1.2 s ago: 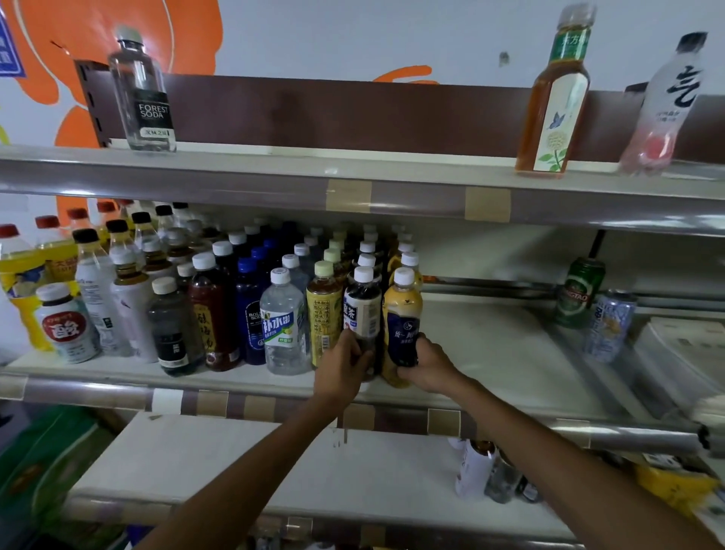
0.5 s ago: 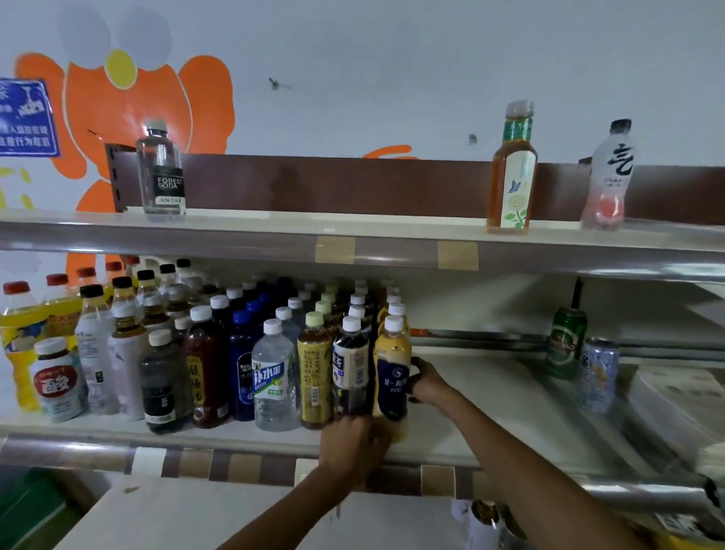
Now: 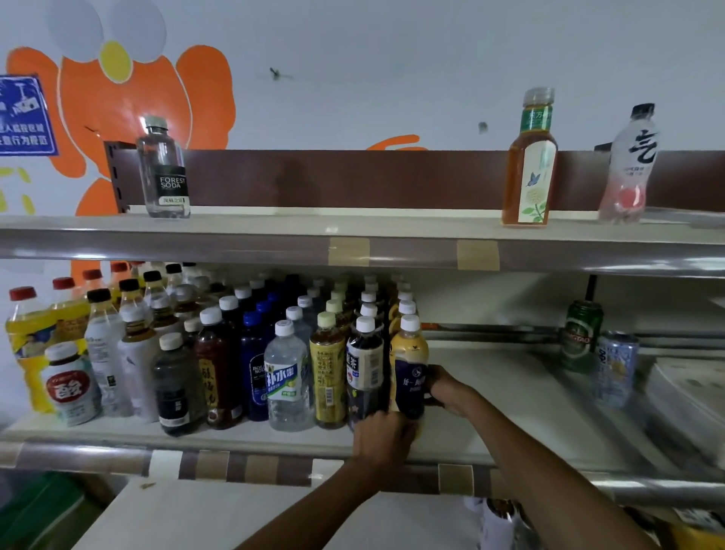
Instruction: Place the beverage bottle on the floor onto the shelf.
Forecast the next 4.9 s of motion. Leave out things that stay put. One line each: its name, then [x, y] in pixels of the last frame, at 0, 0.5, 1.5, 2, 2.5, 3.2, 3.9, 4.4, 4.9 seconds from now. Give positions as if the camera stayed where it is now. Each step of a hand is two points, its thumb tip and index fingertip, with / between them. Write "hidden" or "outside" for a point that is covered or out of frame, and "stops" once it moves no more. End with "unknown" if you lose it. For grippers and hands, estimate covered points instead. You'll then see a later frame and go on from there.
left hand: [415, 420]/[408, 426] [414, 417]/[412, 423] [413, 421]/[409, 425] [370, 392]/[356, 403] [210, 412]/[201, 400] [64, 447]/[83, 414] [100, 401]/[112, 388] [171, 415]/[162, 403] [172, 417]/[163, 398]
right hand: [418, 378]/[407, 380] [409, 327]/[405, 336] [413, 326]/[397, 340] [447, 358]/[444, 335] [336, 387]/[343, 360] [132, 418]/[145, 411] [130, 373]/[170, 324] [152, 395]/[185, 327] [152, 393]/[179, 321]

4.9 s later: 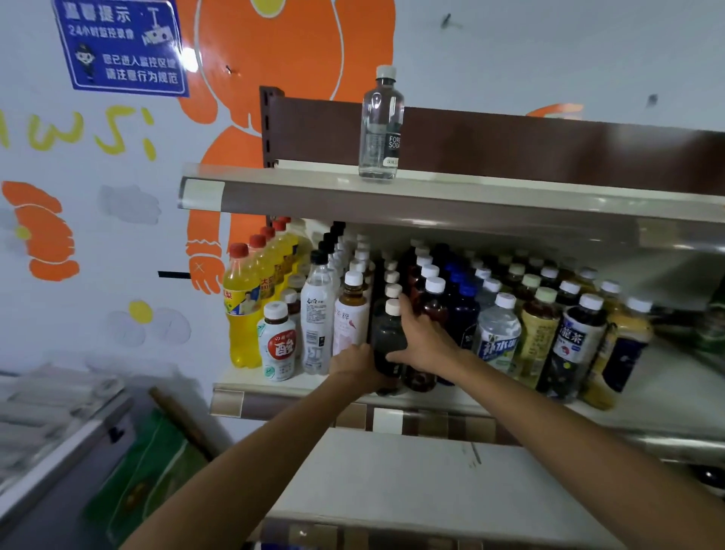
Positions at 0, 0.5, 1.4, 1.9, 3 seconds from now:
left hand: [399, 379]/[372, 361] [322, 366]/[310, 368] [346, 338]/[333, 353] [346, 342]/[332, 359] [272, 359]/[266, 357]
right hand: [387, 357]/[401, 288] [361, 313]/[372, 301] [335, 318]/[365, 294] [336, 319]/[369, 290] [335, 319]/[364, 304]

